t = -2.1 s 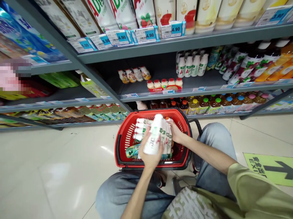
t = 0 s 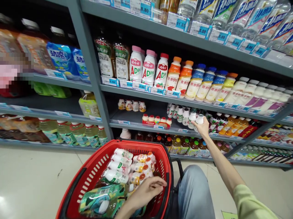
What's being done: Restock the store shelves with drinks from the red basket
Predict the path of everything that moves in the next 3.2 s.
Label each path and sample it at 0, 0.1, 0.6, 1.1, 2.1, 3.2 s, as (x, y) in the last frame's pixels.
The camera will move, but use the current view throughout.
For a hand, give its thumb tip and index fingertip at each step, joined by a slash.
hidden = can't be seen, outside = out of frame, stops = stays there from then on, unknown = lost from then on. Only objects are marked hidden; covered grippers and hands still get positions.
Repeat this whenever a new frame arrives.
white and green AD milk four-pack: (196, 120) (193, 121) (194, 122) (190, 120) (183, 115) (179, 117)
left hand: (165, 189)/(167, 186) (165, 189)/(166, 188) (165, 193)/(166, 193) (161, 195)/(165, 192) (157, 201)/(161, 196) (145, 202)/(149, 195)
right hand: (192, 121)/(197, 117) (189, 120)/(195, 117) (191, 121)/(195, 118) (187, 123)/(188, 111) (181, 120)/(179, 109) (180, 118)/(181, 108)

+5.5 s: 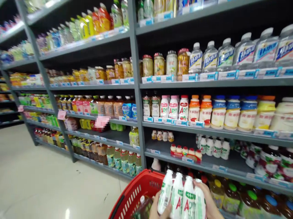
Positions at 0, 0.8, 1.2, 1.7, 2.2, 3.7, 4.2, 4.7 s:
white and green AD milk four-pack: (182, 197) (181, 197) (176, 202) (162, 189) (170, 205) outside outside outside
right hand: (194, 181)/(194, 182) (192, 183)/(192, 186) (189, 186)/(186, 191) (188, 187)/(184, 191) (180, 204)/(179, 195) unknown

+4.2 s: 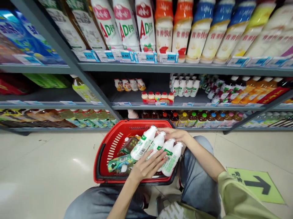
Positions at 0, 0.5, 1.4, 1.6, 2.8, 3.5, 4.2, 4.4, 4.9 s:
white and green AD milk four-pack: (157, 150) (164, 154) (190, 90) (192, 93) (188, 91) (187, 90) (185, 94) stops
left hand: (159, 163)/(167, 158) (162, 166)/(171, 163) (161, 159)/(163, 159) (161, 160)/(163, 158) (161, 160)/(164, 158) (162, 160)/(164, 159) (163, 159)/(163, 159) (163, 159)/(162, 158) (119, 151)/(120, 146)
right hand: (162, 140)/(154, 135) (167, 158)/(165, 141) (195, 95)/(191, 85) (193, 98)/(187, 87) (186, 95)/(180, 83) (184, 96)/(179, 83) (164, 98)/(161, 93) (163, 98)/(160, 93) (163, 119)/(161, 114)

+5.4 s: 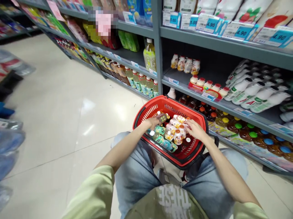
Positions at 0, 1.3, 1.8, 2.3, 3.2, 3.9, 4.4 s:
green-label tea bottle: (160, 130) (177, 119) (176, 116) (179, 119) (179, 122) (280, 116) outside
left hand: (152, 130)/(160, 127) (177, 110)/(179, 107) (177, 110)/(176, 102) (174, 106)/(176, 102) (179, 126)/(184, 109) (181, 128)/(187, 124) (181, 126)/(184, 122)
right hand: (185, 126)/(182, 124) (171, 135)/(172, 132) (180, 126)/(174, 126) (184, 125)/(176, 130) (175, 123)/(178, 115) outside outside

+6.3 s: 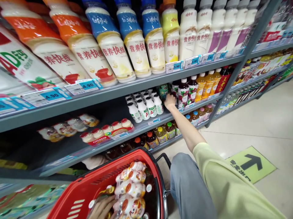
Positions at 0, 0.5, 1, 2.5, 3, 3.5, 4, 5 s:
green-label tea bottle: outside outside outside outside (132, 184) (138, 166) (136, 170) (140, 177)

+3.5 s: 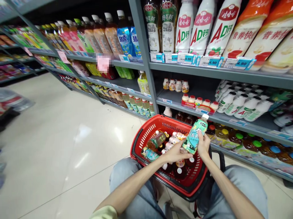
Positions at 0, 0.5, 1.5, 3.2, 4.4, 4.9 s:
green-label tea bottle: (195, 135) (193, 136) (193, 142) (279, 117) (284, 111) (282, 109)
left hand: (194, 158)/(192, 139) (191, 155)/(188, 139) (189, 151)/(188, 141) (183, 147)/(191, 144) (179, 150)/(185, 151) (179, 151)/(186, 151)
right hand: (198, 131)/(196, 134) (206, 130)/(193, 129) (209, 126)/(198, 124) outside (292, 100)/outside (262, 118)/(281, 120)

